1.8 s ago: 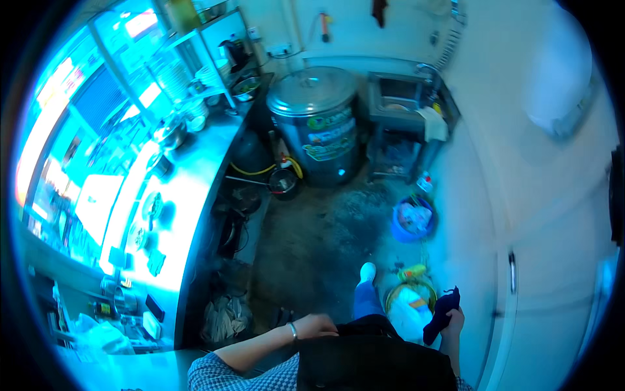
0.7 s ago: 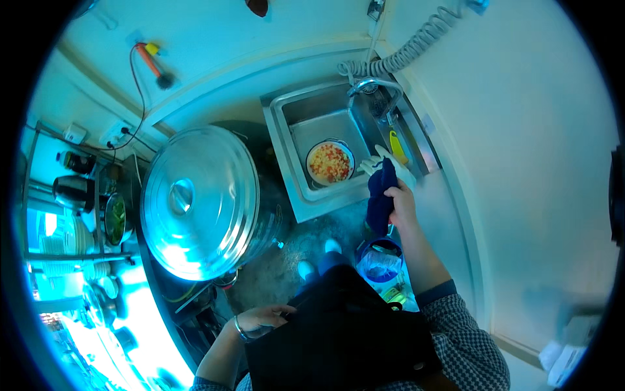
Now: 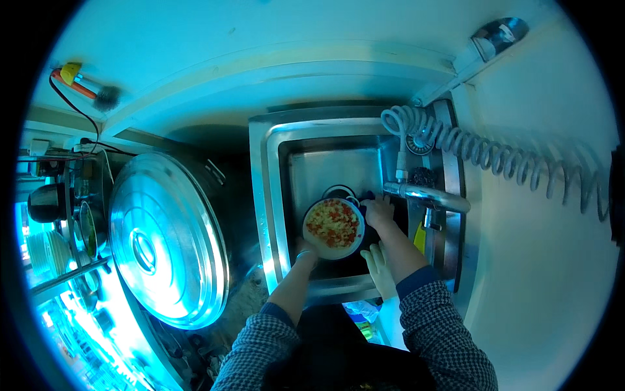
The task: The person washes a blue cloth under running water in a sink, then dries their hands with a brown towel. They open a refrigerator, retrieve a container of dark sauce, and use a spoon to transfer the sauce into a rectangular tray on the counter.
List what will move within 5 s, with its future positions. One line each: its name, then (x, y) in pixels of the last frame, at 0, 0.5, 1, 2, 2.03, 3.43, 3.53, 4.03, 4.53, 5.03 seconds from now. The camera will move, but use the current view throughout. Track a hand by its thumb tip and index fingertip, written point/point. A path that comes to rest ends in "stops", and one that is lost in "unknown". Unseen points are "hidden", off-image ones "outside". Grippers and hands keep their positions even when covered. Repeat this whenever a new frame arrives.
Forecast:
dark blue cloth: (366, 201) (379, 203) (347, 212) (344, 195) (344, 196) (329, 191) (342, 175) (331, 187) (333, 173) (328, 196)
enamel bowl of diced vegetables: (333, 228) (321, 221) (272, 123) stops
left hand: (314, 243)/(305, 237) (290, 248)/(289, 240) (250, 150)/(251, 150) (346, 205)/(338, 200) (345, 204)/(338, 201) (335, 173)/(342, 177) (337, 173)/(344, 178) (335, 173)/(347, 176) (318, 185)/(328, 184) (311, 164)/(339, 169)
right hand: (372, 210)/(365, 202) (383, 200)/(378, 183) (348, 204)/(350, 187) (424, 227)/(426, 223) (424, 226)/(426, 222) (316, 190)/(327, 185) (336, 174)/(345, 175) (340, 177)/(343, 183) (328, 184)/(331, 184) (355, 173)/(358, 168)

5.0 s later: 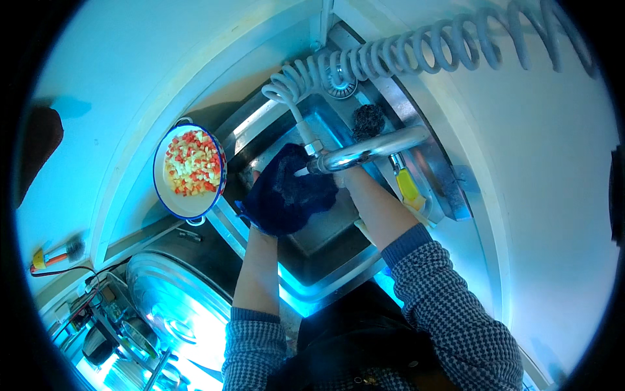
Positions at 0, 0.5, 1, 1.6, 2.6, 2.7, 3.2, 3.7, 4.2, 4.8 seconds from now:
dark blue cloth: (289, 192) (294, 199) (286, 177) (277, 169) (287, 202) (280, 180) (283, 174) (281, 176) (290, 189) (298, 183)
left hand: (254, 173)/(283, 161) (280, 164)/(299, 161) (285, 173)/(299, 165) (264, 180)/(282, 170) (282, 174)/(296, 170) (283, 173)/(298, 168) (279, 173)/(294, 165) (249, 185)/(277, 169) (252, 185)/(279, 175) (287, 171)/(295, 165)
right hand: (301, 154)/(304, 145) (276, 229)/(280, 221) (277, 187)/(287, 188) (280, 187)/(281, 178) (267, 230)/(277, 219) (272, 195)/(283, 190) (275, 178)/(287, 178) (277, 210)/(279, 198) (296, 152)/(298, 150) (284, 173)/(294, 175)

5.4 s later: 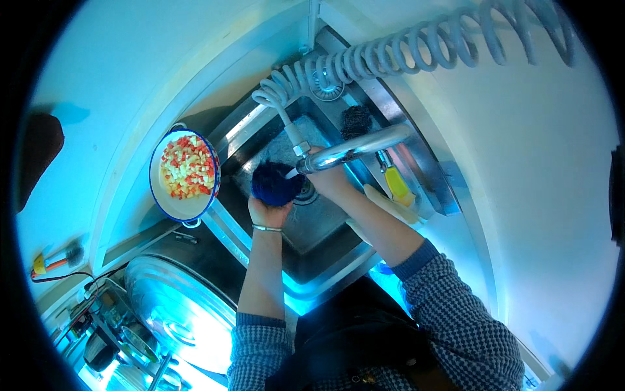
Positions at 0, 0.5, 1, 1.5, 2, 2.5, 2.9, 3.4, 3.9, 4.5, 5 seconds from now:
dark blue cloth: (274, 183) (282, 194) (311, 235) (292, 260) (299, 239) (301, 237) (302, 260) (279, 273) (292, 283) (330, 292) (296, 233)
left hand: (258, 180)/(271, 166) (250, 200)/(275, 178) (326, 249)/(307, 238) (282, 264)/(306, 257) (311, 250)/(287, 243) (312, 253)/(290, 245) (309, 274)/(290, 262) (268, 275)/(276, 270) (280, 281)/(290, 277) (304, 307)/(340, 297) (312, 247)/(291, 242)
right hand: (300, 162)/(302, 155) (332, 173)/(325, 161) (299, 221)/(297, 212) (296, 206)/(273, 219) (287, 227)/(291, 222) (291, 212)/(295, 208) (308, 204)/(309, 202) (397, 270)/(394, 263) (417, 284)/(415, 279) (354, 234)/(321, 226) (282, 220)/(284, 211)

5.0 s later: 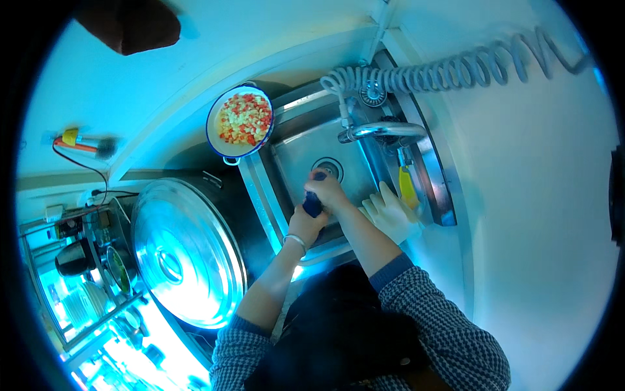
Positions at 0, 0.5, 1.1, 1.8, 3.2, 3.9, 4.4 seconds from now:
dark blue cloth: (313, 200) (313, 206) (266, 284) outside (192, 350) (183, 349) (183, 346)
left hand: (324, 215)/(306, 208) (320, 224)/(305, 215) (257, 295)/(256, 286) outside (222, 367)/(218, 365) (187, 351)/(180, 347) (189, 351)/(191, 346)
right hand: (306, 186)/(309, 180) (303, 192)/(306, 188) (266, 269)/(256, 253) outside/(244, 385) (204, 348)/(205, 349) (185, 349)/(177, 347) (181, 346)/(184, 345)

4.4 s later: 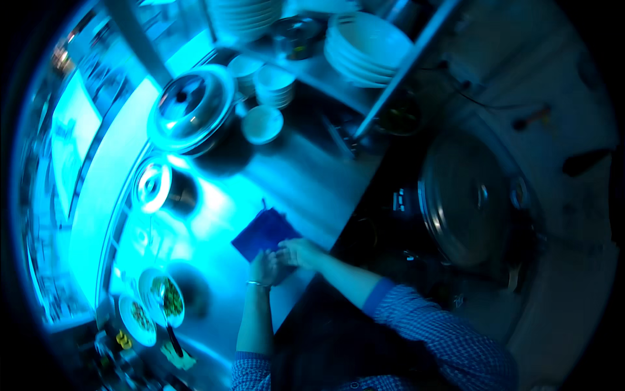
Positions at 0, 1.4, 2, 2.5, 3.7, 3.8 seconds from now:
left hand: (257, 249)/(264, 247) (527, 233)/(532, 245) (517, 228)/(517, 235) (518, 233)/(516, 239) (520, 251)/(521, 248) (516, 247)/(518, 242)
right hand: (285, 238)/(278, 240) (521, 275)/(521, 276) (521, 267)/(521, 266) (521, 241)/(519, 241) (514, 237)/(510, 239) (511, 233)/(507, 235)

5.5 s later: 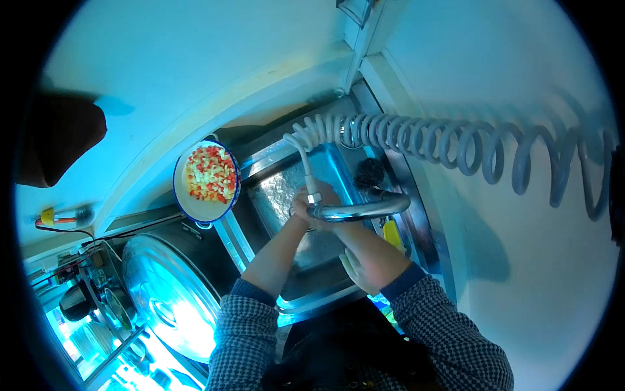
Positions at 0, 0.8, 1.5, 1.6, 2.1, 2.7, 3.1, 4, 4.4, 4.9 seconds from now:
left hand: (310, 201)/(311, 196) (307, 260)/(307, 254) (307, 293)/(306, 276) (292, 298)/(291, 283) (64, 284)/(54, 260) unknown
right hand: (290, 206)/(296, 203) (331, 222)/(326, 224) (321, 239)/(311, 232) (288, 236)/(282, 226) unknown

